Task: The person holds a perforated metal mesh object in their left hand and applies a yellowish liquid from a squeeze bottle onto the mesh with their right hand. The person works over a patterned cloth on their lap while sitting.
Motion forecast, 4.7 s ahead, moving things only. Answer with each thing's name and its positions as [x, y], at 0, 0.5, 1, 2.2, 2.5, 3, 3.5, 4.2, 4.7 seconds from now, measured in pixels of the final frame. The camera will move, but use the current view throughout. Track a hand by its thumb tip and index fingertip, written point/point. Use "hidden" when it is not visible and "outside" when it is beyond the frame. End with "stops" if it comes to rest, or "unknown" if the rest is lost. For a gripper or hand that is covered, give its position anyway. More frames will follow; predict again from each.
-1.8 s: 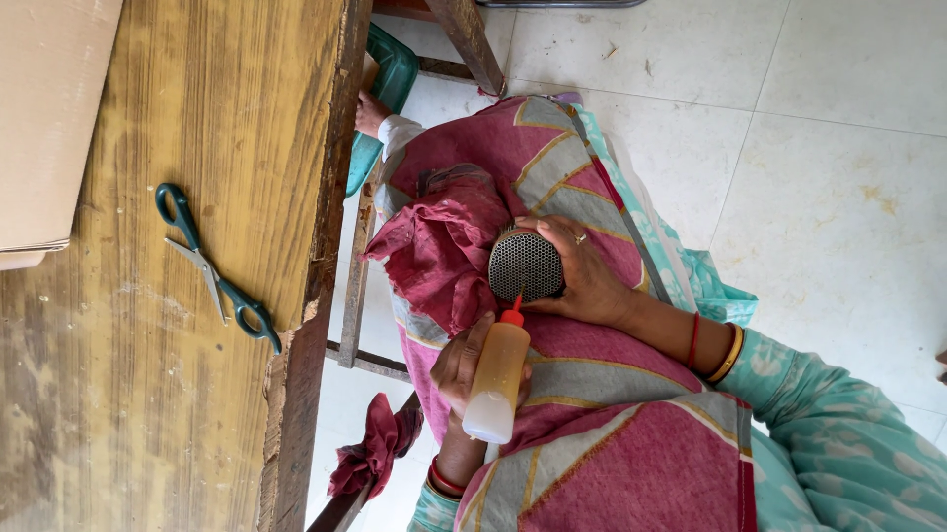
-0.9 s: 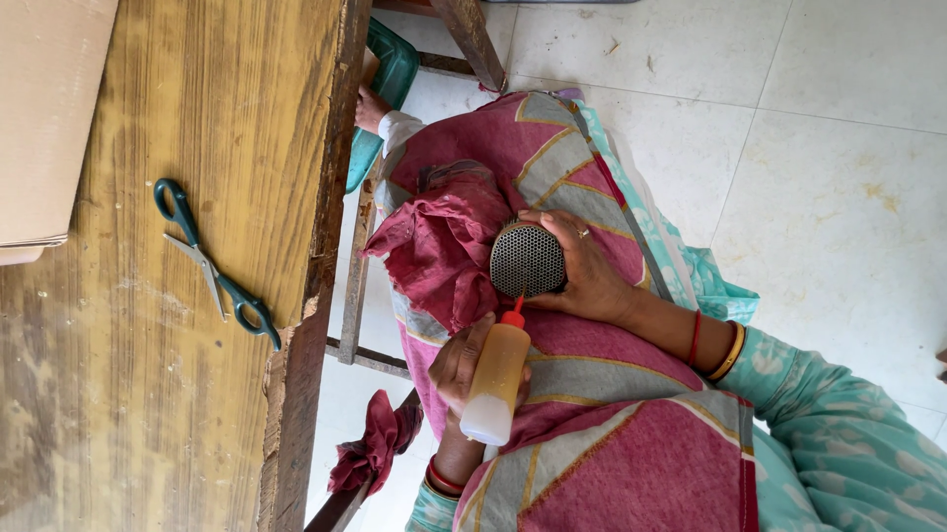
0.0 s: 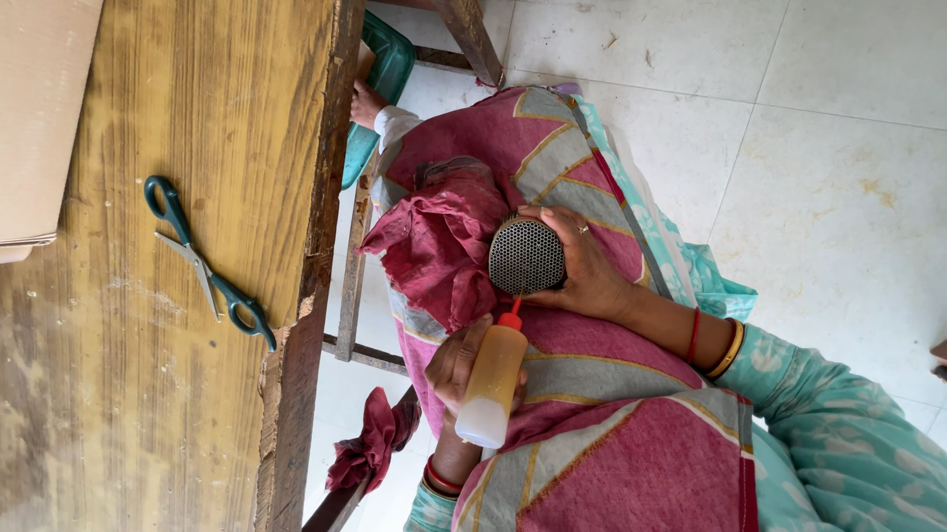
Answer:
red-nozzled squeeze bottle of yellow liquid: [493, 381] [495, 384] [467, 367] [493, 338] [493, 343] stops
left hand: [529, 364]/[485, 320] [528, 363]/[484, 324] [499, 355]/[464, 308] [524, 318]/[477, 280] [524, 317]/[483, 282] [524, 321]/[483, 285] [524, 322]/[481, 286] stops
right hand: [520, 301]/[544, 213] [520, 299]/[546, 210] [519, 299]/[538, 219] [522, 306]/[535, 232] [521, 306]/[537, 231] [521, 305]/[536, 228] [522, 304]/[538, 225] stops

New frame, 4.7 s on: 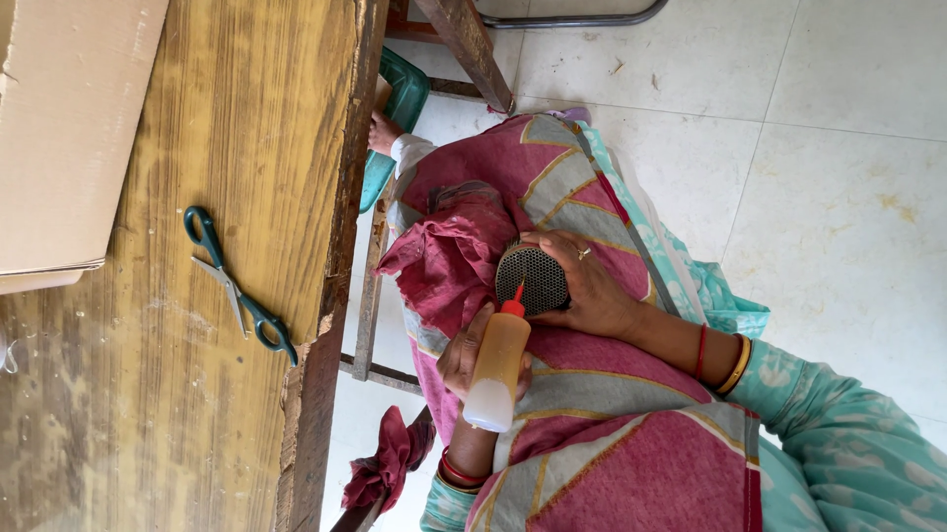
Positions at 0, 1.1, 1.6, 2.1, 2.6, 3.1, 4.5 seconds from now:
red-nozzled squeeze bottle of yellow liquid: [499, 366] [496, 372] [496, 377] [496, 379] [497, 381] stops
left hand: [530, 346]/[489, 312] [529, 356]/[492, 320] [527, 363]/[485, 318] [527, 366]/[484, 320] [526, 368]/[488, 329] stops

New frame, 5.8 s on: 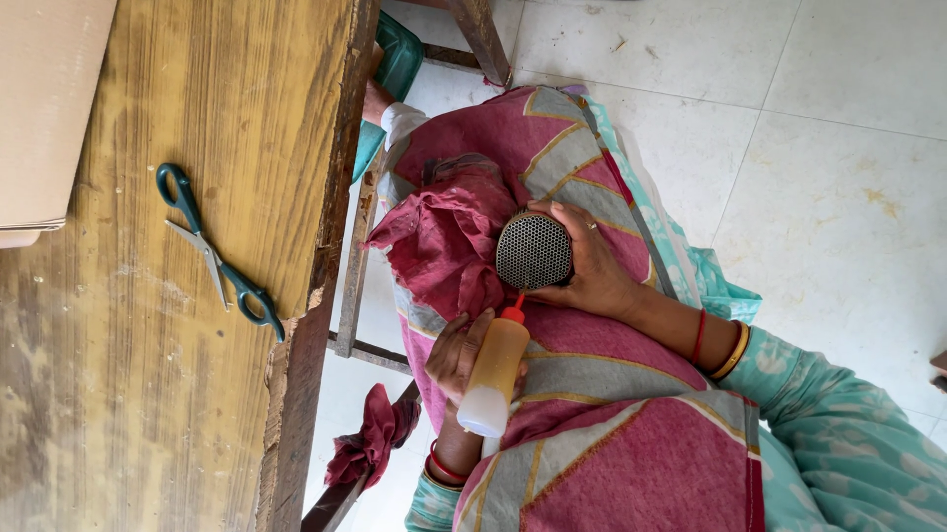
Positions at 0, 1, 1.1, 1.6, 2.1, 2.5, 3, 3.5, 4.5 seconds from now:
red-nozzled squeeze bottle of yellow liquid: [496, 372] [508, 364] [509, 363] [508, 361] [510, 359] [494, 340] [498, 332] [499, 338] [501, 340]
left hand: [528, 360]/[487, 315] [540, 348]/[495, 304] [542, 345]/[496, 304] [544, 346]/[496, 303] [545, 342]/[498, 298] [528, 321]/[479, 276] [531, 312]/[482, 274] [533, 319]/[485, 278] [532, 323]/[486, 281]
right hand: [524, 294]/[555, 206] [526, 297]/[548, 212] stops

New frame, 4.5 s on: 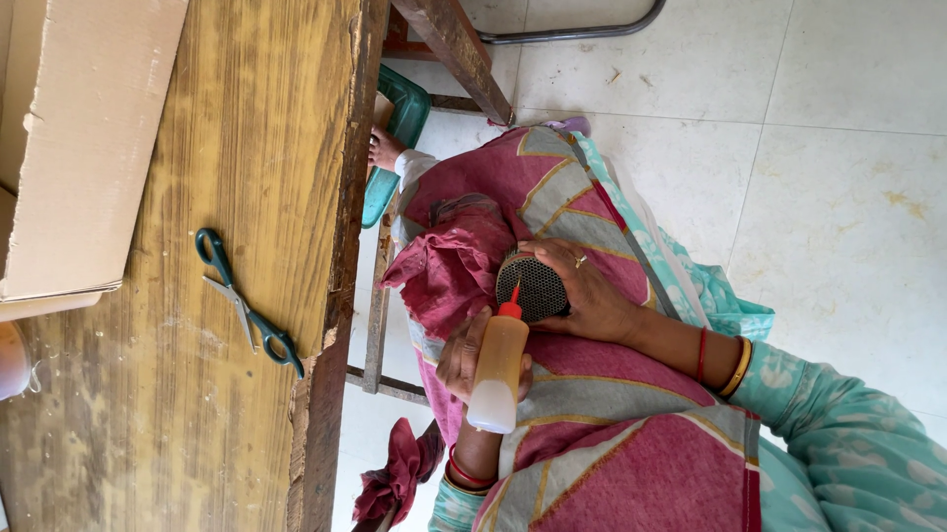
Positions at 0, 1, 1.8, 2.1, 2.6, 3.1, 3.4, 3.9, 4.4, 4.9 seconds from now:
red-nozzled squeeze bottle of yellow liquid: [500, 368] [500, 369] [500, 374] [500, 378] [500, 379] [501, 381] [501, 386] stops
left hand: [528, 350]/[484, 313] [526, 352]/[489, 318] [527, 357]/[489, 322] [527, 363]/[493, 328] [531, 363]/[489, 327] [530, 367]/[490, 330] [530, 373]/[496, 337] stops

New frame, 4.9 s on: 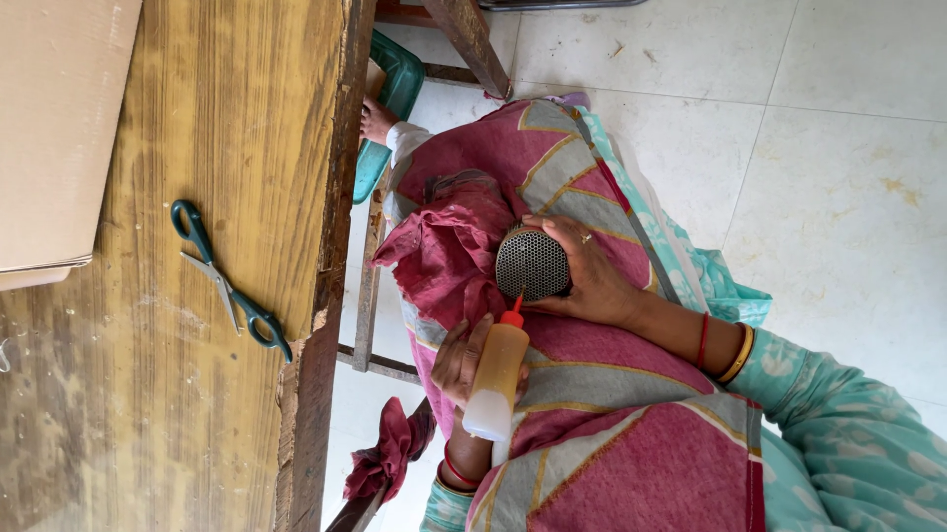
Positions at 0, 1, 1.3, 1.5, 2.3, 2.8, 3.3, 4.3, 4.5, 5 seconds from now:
red-nozzled squeeze bottle of yellow liquid: [499, 377] [494, 382] [496, 378] [493, 385] [497, 386] [500, 383] [502, 382] [492, 341] [493, 347] [495, 349]
left hand: [527, 361]/[487, 321] [527, 368]/[484, 324] [524, 364]/[485, 325] [525, 371]/[484, 328] [531, 374]/[488, 328] [534, 369]/[490, 327] [534, 369]/[492, 323] [523, 321]/[479, 284] [524, 329]/[485, 293] [525, 332]/[485, 296]

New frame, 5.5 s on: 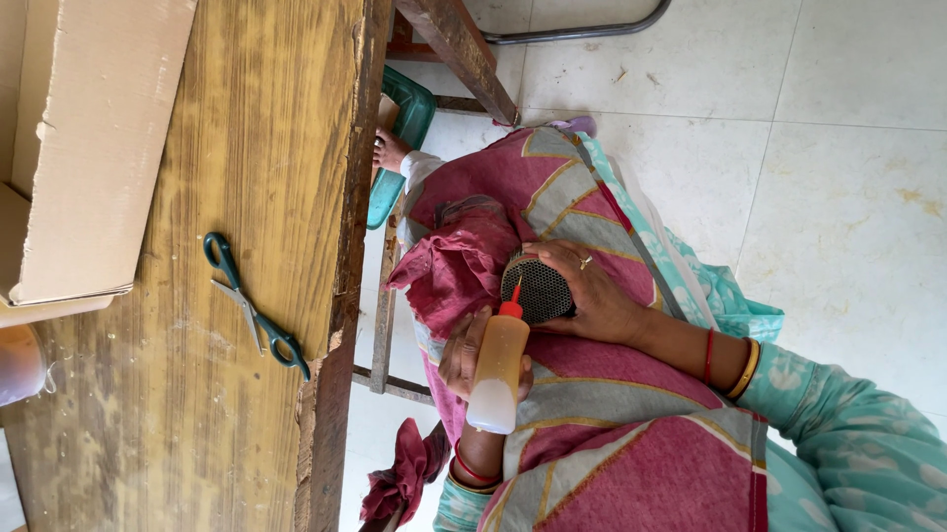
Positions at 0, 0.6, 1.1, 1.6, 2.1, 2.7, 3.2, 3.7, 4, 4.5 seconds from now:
left hand: [529, 350]/[496, 319] [526, 347]/[486, 313] [528, 352]/[486, 315] [527, 361]/[499, 326] [529, 359]/[497, 325] [528, 361]/[496, 327] stops

